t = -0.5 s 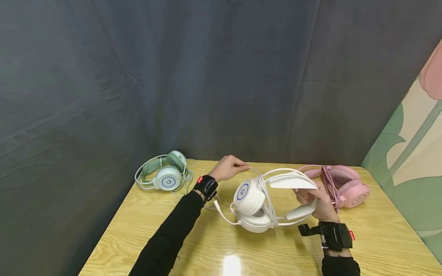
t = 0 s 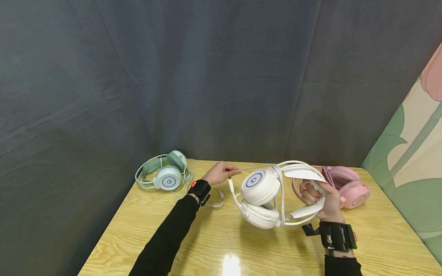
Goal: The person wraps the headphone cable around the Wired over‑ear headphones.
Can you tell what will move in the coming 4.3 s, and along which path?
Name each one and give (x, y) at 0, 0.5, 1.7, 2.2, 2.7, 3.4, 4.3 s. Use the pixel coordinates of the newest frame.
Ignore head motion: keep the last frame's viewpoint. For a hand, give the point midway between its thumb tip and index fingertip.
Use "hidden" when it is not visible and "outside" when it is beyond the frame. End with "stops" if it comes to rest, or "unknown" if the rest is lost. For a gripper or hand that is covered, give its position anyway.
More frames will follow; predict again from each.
white over-ear headphones with cable: (278, 195) (285, 177) (289, 172) (288, 172) (284, 173) (283, 177) hidden
left hand: (244, 172) (243, 177) (270, 208) (266, 201) (271, 195) (256, 175) unknown
right hand: (315, 183) (323, 175) (329, 178) (328, 179) (320, 178) (315, 181) unknown

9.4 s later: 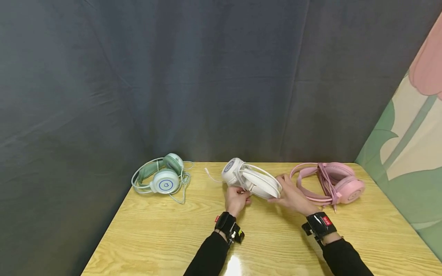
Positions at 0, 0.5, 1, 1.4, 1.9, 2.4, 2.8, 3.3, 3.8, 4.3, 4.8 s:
white over-ear headphones with cable: (249, 179) (254, 181) (258, 183) (260, 183) (263, 181) (261, 182) (257, 181) (269, 184) stops
left hand: (255, 192) (257, 188) (266, 206) (253, 181) (257, 184) (263, 182) (257, 181) (217, 181) (175, 174) (174, 184) (185, 182)
right hand: (274, 191) (281, 187) (282, 186) (285, 186) (285, 181) (286, 178) (284, 175) (288, 183) (287, 186) (282, 188) (276, 188)

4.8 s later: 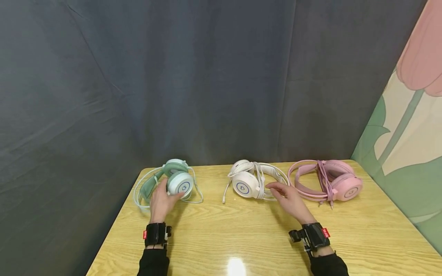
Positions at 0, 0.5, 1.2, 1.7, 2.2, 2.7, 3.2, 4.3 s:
mint green over-ear headphones with cable: (165, 182) (194, 175) (228, 178) (227, 187) (226, 186) (204, 179) (205, 178) (203, 172)
left hand: (183, 187) (211, 188) (238, 186) (212, 186) (199, 192) (183, 189) (185, 192) (182, 187)
right hand: (273, 188) (246, 186) (256, 180) (255, 188) (255, 185) (257, 184) (230, 182) (232, 196)

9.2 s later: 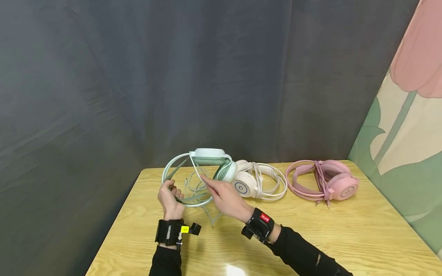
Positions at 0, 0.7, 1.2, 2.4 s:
mint green over-ear headphones with cable: (200, 176) (196, 173) (197, 171) (192, 166)
right hand: (209, 181) (218, 201) (224, 196) (232, 176)

